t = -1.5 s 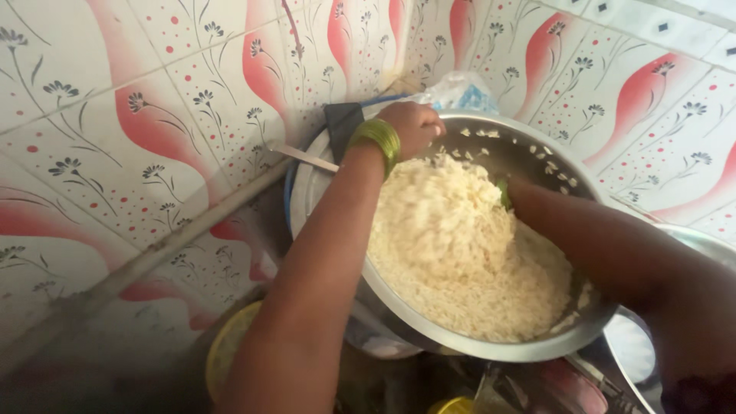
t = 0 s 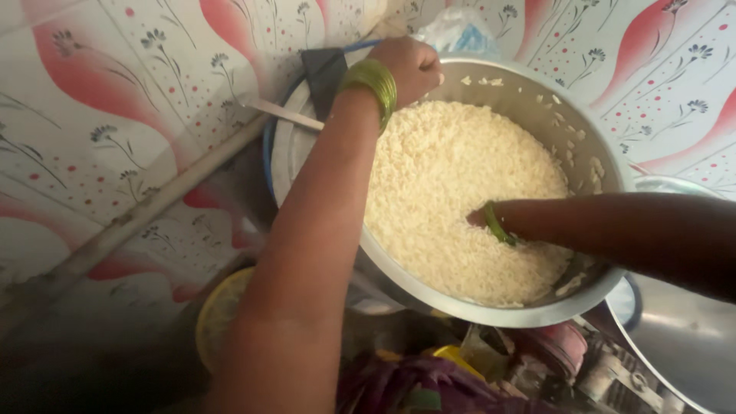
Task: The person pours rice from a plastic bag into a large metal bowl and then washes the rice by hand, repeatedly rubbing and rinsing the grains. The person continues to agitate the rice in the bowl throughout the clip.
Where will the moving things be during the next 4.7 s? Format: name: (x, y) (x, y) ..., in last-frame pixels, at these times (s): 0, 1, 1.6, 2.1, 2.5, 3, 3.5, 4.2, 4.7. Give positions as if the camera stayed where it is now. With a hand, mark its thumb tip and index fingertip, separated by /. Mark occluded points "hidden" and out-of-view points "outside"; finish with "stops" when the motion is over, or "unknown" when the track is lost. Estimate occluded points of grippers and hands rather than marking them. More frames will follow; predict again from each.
wet white rice: (462, 204) (464, 198) (471, 197) (459, 195) (460, 207) (464, 207) (461, 197) (460, 196) (481, 202)
left hand: (439, 76)/(432, 75) (442, 69)/(433, 73) (438, 69)/(433, 69) (443, 49)/(435, 74) (440, 59)/(432, 72) (441, 59)/(434, 67) (441, 61)/(435, 72) (442, 63)/(433, 73) (458, 55)/(445, 69)
right hand: (477, 231)/(463, 228) (391, 224)/(390, 219) (430, 216)/(434, 222) (409, 144)/(408, 150) (455, 158)/(458, 162) (452, 183)/(453, 188) (461, 203)/(456, 206) (482, 172)/(465, 173) (473, 191)/(469, 189)

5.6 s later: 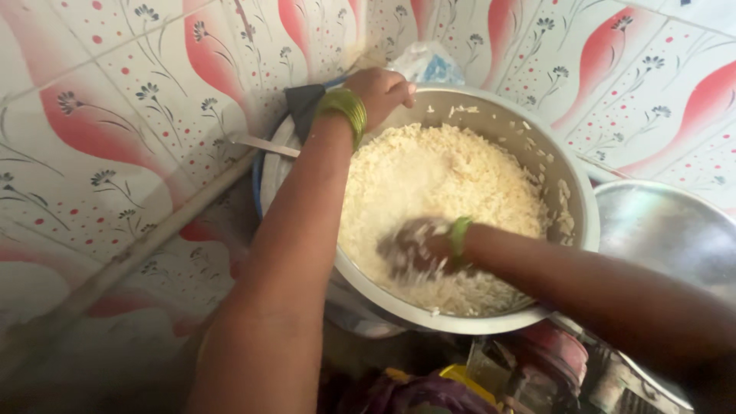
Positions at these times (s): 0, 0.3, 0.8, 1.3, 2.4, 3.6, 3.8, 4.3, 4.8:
wet white rice: (440, 213) (440, 215) (440, 218) (425, 210) (432, 200) (426, 208) (419, 211) (424, 210) (425, 207)
left hand: (409, 88)/(404, 101) (414, 94)/(404, 103) (413, 89)/(407, 105) (419, 93)/(423, 85) (400, 106)/(405, 96) (401, 95)/(400, 87) stops
right hand: (402, 227)/(388, 205) (378, 250)/(362, 220) (361, 231)/(345, 197) (416, 171)/(419, 137) (370, 201)/(369, 148) (392, 205)/(366, 155) (409, 186)/(403, 136) (398, 280)/(372, 210) (389, 195)/(377, 149)

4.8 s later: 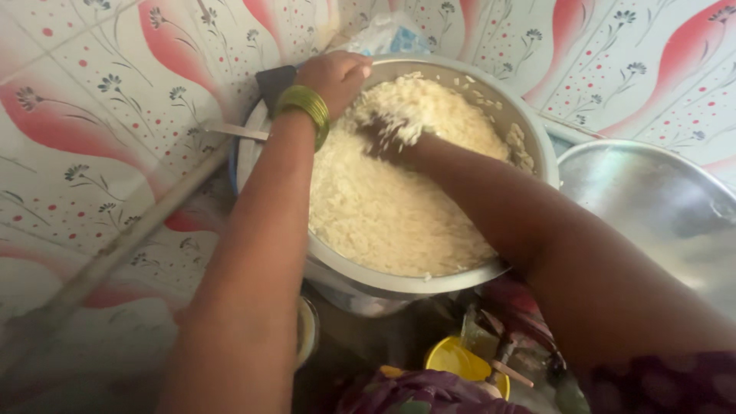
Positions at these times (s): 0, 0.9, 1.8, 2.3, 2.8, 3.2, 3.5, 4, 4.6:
wet white rice: (405, 182) (409, 179) (411, 175) (421, 172) (402, 174) (410, 174) (414, 176) (407, 182) (411, 171)
left hand: (365, 70)/(367, 63) (365, 69)/(365, 48) (387, 78)/(378, 51) (385, 98)/(387, 65) (382, 94)/(385, 84) (372, 86)/(382, 81) (373, 86)/(383, 78) (340, 71)/(347, 53) (351, 74)/(356, 62)
right hand: (368, 172)/(354, 129) (351, 228)/(319, 180) (388, 190)/(407, 165) (380, 199)/(356, 163) (417, 169)/(424, 159) (352, 224)/(353, 210) (360, 193)/(359, 166) (406, 210)/(418, 164) (390, 185)/(378, 131)

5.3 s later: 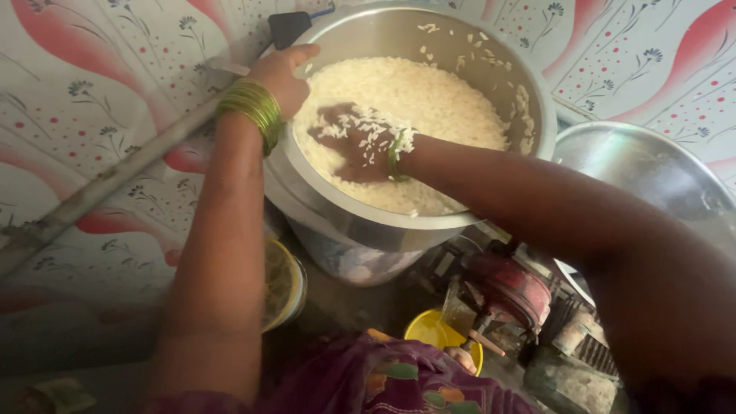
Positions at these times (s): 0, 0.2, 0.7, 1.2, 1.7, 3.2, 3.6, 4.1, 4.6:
wet white rice: (400, 135) (400, 130) (393, 138) (404, 132) (399, 147) (402, 141) (393, 164) (400, 150) (407, 170)
left hand: (302, 83)/(314, 46) (299, 81)/(313, 49) (299, 83)/(317, 63) (303, 85)/(316, 60) (325, 91)/(329, 45) (328, 94)/(321, 56) (324, 101)/(321, 59) (331, 100)/(327, 60) (339, 90)/(340, 66)
right hand: (328, 165)/(316, 114) (362, 127)/(356, 88) (369, 141)/(388, 105) (363, 137)/(354, 95) (384, 135)/(409, 104) (352, 209)/(331, 128) (364, 147)/(351, 80) (391, 189)/(384, 118) (352, 139)/(343, 90)

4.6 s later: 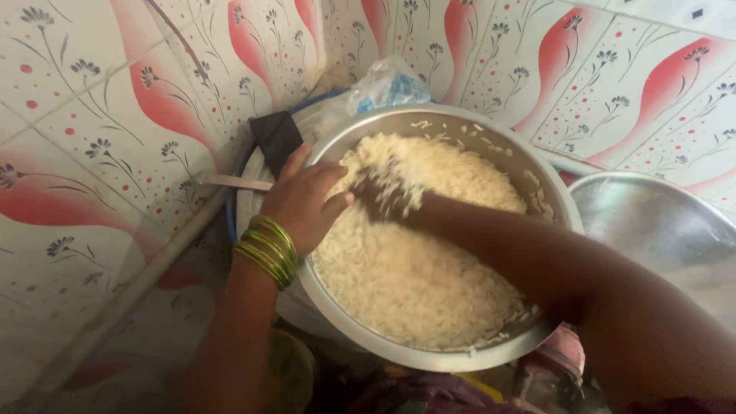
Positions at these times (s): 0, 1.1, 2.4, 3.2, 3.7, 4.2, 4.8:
left hand: (350, 196)/(344, 170) (339, 193)/(335, 168) (324, 191)/(303, 143) (333, 203)/(305, 145) (334, 204)/(306, 146) (327, 202)/(303, 147) (326, 205)/(310, 149)
right hand: (359, 220)/(341, 174) (370, 284)/(336, 227) (384, 234)/(368, 186) (383, 319)/(351, 275) (387, 219)/(378, 179) (416, 275)/(398, 237) (387, 244)/(375, 210)

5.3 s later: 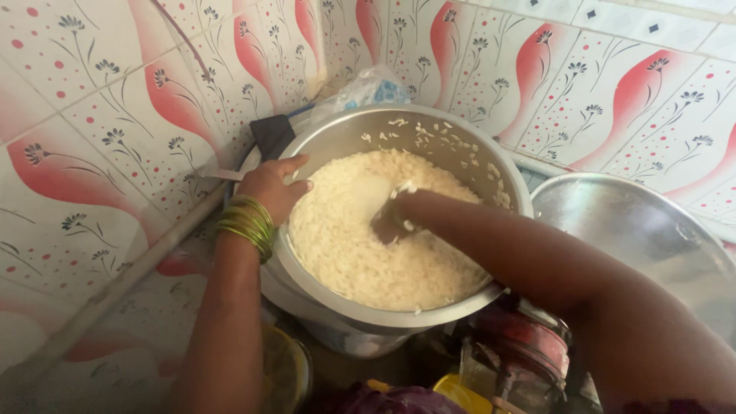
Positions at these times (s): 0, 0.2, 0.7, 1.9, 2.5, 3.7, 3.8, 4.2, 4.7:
wet white rice: (389, 230) (390, 229) (395, 231) (398, 230) (390, 220) (399, 235) (400, 231) (407, 230) (399, 229)
left hand: (311, 187)/(304, 156) (310, 188)/(307, 162) (314, 188)/(312, 165) (318, 185)/(311, 165) (313, 186)/(307, 158) (349, 131)/(360, 100) (355, 128)/(370, 102) (352, 129)/(368, 110) (320, 171)/(329, 145)
right hand: (385, 256)/(375, 229) (369, 286)/(353, 257) (365, 222)/(359, 197) (389, 218)/(389, 199) (399, 254)/(397, 237) (395, 266)/(383, 255) (366, 275)/(345, 256) (403, 218)/(395, 181) (408, 303)/(393, 240)

